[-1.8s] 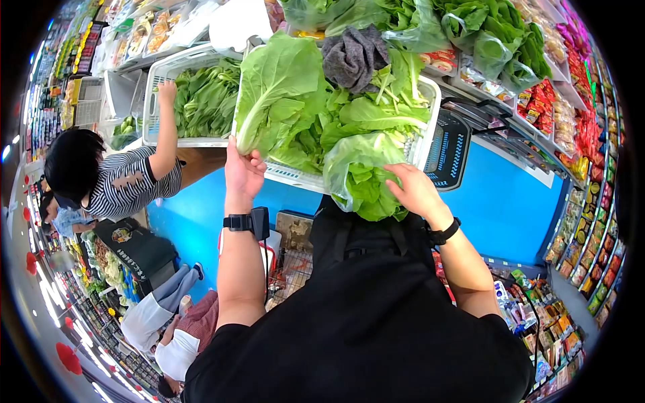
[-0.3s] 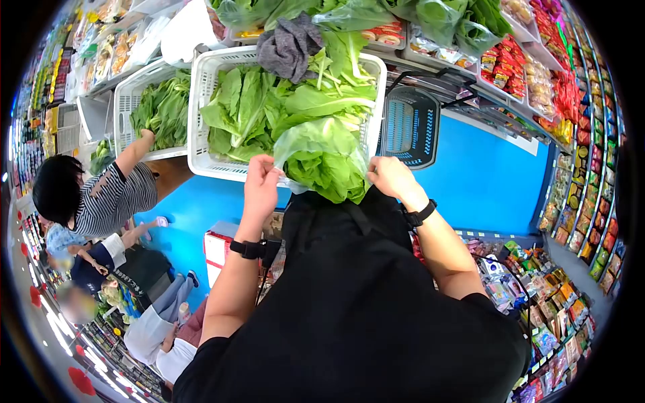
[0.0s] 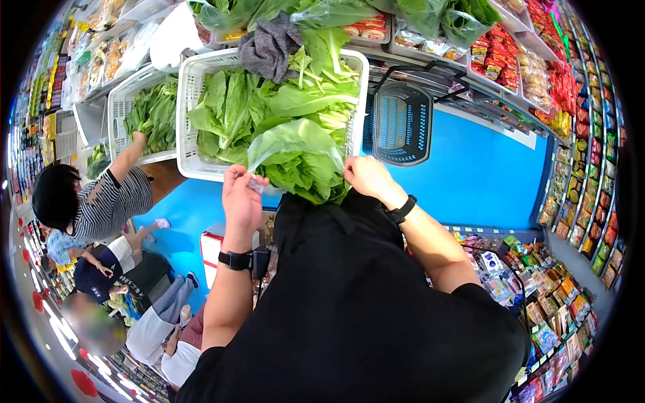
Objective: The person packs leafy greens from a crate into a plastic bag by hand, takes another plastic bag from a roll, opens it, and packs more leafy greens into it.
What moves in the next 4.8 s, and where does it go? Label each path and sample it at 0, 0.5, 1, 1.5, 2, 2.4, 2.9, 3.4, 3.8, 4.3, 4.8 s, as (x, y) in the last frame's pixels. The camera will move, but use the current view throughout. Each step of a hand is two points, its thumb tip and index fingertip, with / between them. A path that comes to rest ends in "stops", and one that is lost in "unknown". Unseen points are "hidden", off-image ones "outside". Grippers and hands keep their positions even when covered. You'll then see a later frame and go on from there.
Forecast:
clear plastic bag of leafy greens: (298, 161) (231, 186) (198, 197) (196, 195) (200, 196) (197, 199) (204, 200) (213, 189) (219, 191) (215, 198) (219, 196)
long light-green leafy stalk: (307, 101) (307, 101) (293, 108) (296, 110) (288, 90) (288, 90) (288, 90) hidden hidden hidden hidden
small bunch of white-stemmed greens: hidden hidden hidden hidden hidden hidden (331, 94) (277, 96) (273, 107) stops
left hand: (248, 171)/(243, 164) (159, 212)/(164, 189) (125, 238)/(127, 212) (126, 232)/(130, 208) (128, 230)/(132, 206) (130, 230)/(135, 208) (137, 231)/(142, 211) (144, 220)/(150, 200) (146, 219)/(152, 200) (154, 225)/(161, 208) (176, 215)/(189, 196)
right hand: (349, 170)/(353, 171) (331, 120)/(333, 109) (330, 120)/(329, 114) (329, 128)/(327, 111) (338, 95)/(336, 77) (324, 132)/(328, 131) (327, 104)/(334, 95) (282, 123)/(293, 96) (249, 146)/(258, 113) (330, 112)/(335, 100) (325, 95)/(331, 88)

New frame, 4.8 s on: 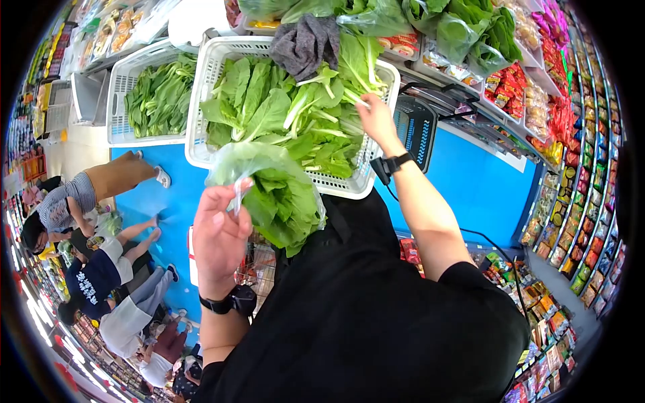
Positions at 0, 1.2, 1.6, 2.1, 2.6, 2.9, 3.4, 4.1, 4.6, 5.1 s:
clear plastic bag of leafy greens: (270, 193) (329, 180) (326, 187) (333, 199) (316, 183) (314, 179) (313, 186) (305, 181) stops
large green leaf with long white stem: (355, 71) (368, 81) (328, 119) (359, 141) (365, 187) (346, 195) (340, 191) (337, 198) (330, 201) (327, 188)
left hand: (216, 211)/(229, 190) (309, 190)/(299, 178) (309, 190)/(308, 182) (284, 202)/(287, 180) (299, 191)/(292, 190) (315, 184)/(302, 178) (299, 184)/(290, 184) (308, 186)/(306, 184) (300, 179)/(303, 178) (300, 185)/(299, 182)
right hand: (359, 102)/(364, 96) (420, 135)/(395, 149) (423, 149)/(414, 151) (394, 169)/(389, 149) (352, 183)/(354, 167) (353, 196)/(342, 183) (321, 181)/(312, 167) (309, 182)/(308, 169) (317, 176)/(313, 163) (322, 187)/(314, 162)

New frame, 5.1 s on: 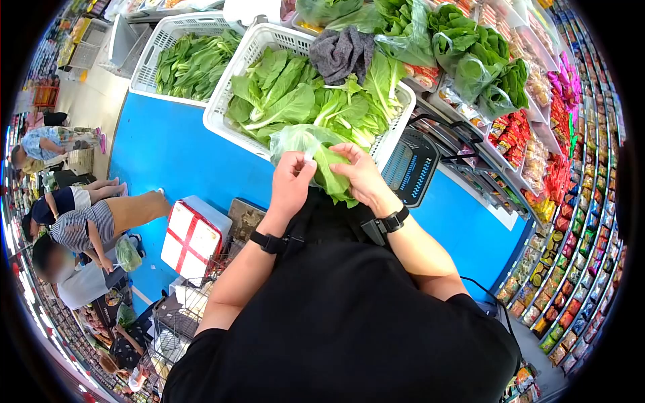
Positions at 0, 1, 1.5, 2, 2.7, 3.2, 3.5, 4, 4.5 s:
clear plastic bag of leafy greens: (314, 155) (308, 152) (307, 155) (307, 153) (285, 139) (286, 136) (289, 135) (292, 136) (294, 137)
left hand: (310, 159)/(309, 158) (317, 168)/(311, 168) (312, 164)/(304, 165) (296, 143)/(291, 145) (247, 123)/(242, 128) (240, 116)/(240, 110) (243, 115)/(244, 110) (249, 117)/(249, 112) (251, 118)/(251, 114)
right hand: (329, 167)/(327, 145) (319, 156)/(314, 143) (324, 157)/(322, 143) (318, 147)/(325, 123) (356, 141)/(356, 139) (370, 128)/(387, 121) (374, 118)/(381, 116) (379, 117)/(396, 113) (357, 130)/(360, 129)

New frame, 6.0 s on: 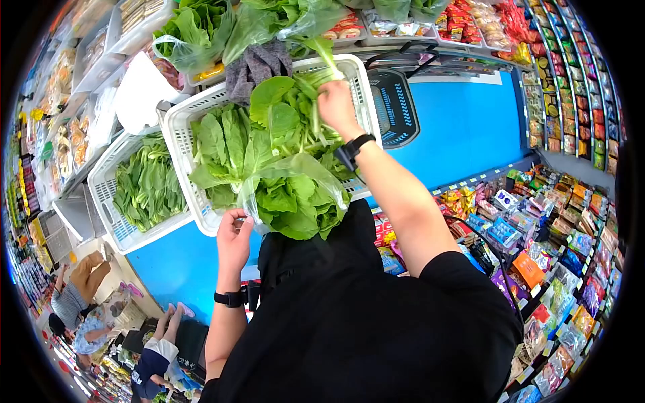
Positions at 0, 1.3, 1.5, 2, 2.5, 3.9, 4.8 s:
clear plastic bag of leafy greens: (296, 195) (284, 200) (283, 206) (270, 230) (270, 230) (295, 205) (357, 186)
green leafy stalk with white base: hidden (320, 82) (336, 64) (251, 108) (270, 123) (335, 193) (399, 176)
left hand: (250, 216)/(246, 212) (231, 211)/(225, 204) (250, 205)/(247, 194) (284, 164)/(290, 161) (259, 190)/(245, 168) (292, 218)/(288, 219) (340, 198)/(333, 202)
right hand: (322, 94)/(323, 84) (361, 77)/(369, 83) (407, 86)/(391, 99) (318, 158)/(321, 166) (321, 139)/(314, 106) (347, 199)/(340, 175) (410, 175)/(401, 164)

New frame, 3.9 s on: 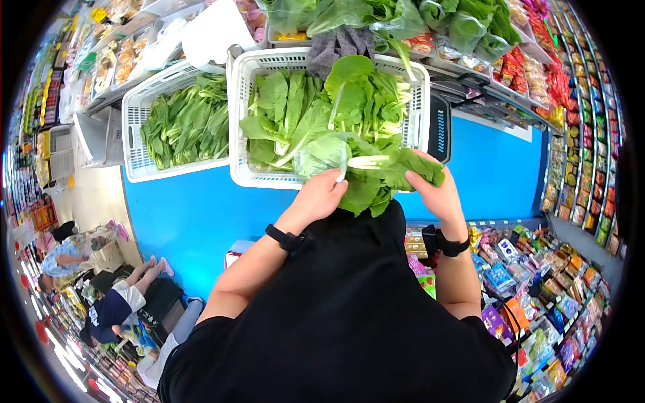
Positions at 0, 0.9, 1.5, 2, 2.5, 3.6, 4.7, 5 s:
clear plastic bag of leafy greens: (348, 171) (410, 170) (400, 173) (385, 171) (374, 169) (381, 169) (378, 163) (375, 168)
green leafy stalk with white base: (397, 164) (447, 171) (422, 187) (438, 181) (417, 184) (411, 177) (406, 181) (409, 160)
left hand: (345, 180)/(338, 181) (397, 172)/(388, 175) (397, 184)/(391, 180) (395, 181)/(391, 180) (368, 181)/(349, 172) (383, 180)/(378, 173) (399, 197)/(395, 184) (383, 191)/(375, 174)
right hand: (407, 172)/(404, 150) (456, 173)/(450, 162) (430, 194)/(422, 185) (442, 184)/(439, 175) (428, 188)/(421, 177) (422, 183)/(414, 171) (410, 183)/(402, 175) (411, 163)/(411, 152)

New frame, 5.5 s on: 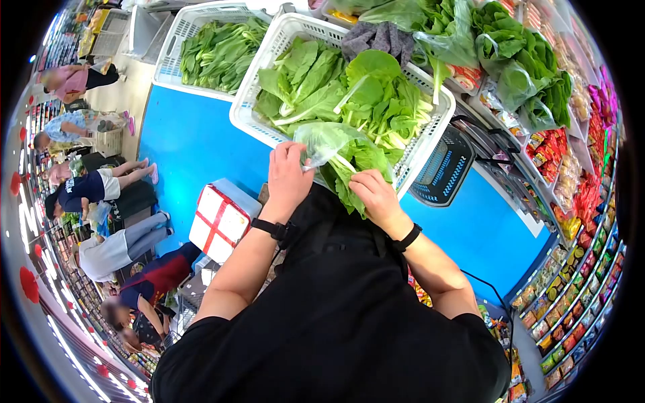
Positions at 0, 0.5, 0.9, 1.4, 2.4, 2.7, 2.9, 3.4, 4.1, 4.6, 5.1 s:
clear plastic bag of leafy greens: (341, 158) (347, 161) (348, 161) (346, 160) (329, 144) (327, 143) (324, 143) (328, 145) (342, 164) (353, 165) (358, 172)
green leafy stalk with white base: (350, 181) (370, 183) (356, 183) (352, 186) (331, 149) hidden hidden hidden hidden hidden hidden
left hand: (304, 158)/(304, 144) (320, 162)/(317, 163) (320, 163)/(317, 152) (314, 158)/(312, 153) (314, 161)/(312, 151) (307, 160)/(307, 148) (304, 158)/(301, 143) (306, 161)/(301, 144) (285, 138)/(292, 128) (299, 138)/(305, 131) (296, 138)/(298, 131)
right hand: (363, 191)/(353, 182) (376, 193)/(381, 181) (373, 195)/(362, 183) (365, 196)/(356, 183) (322, 170)/(319, 154) (301, 158)/(294, 136) (302, 159)/(296, 140) (307, 159)/(301, 137) (369, 191)/(375, 194) (390, 173)/(395, 174) (404, 165)/(402, 166)

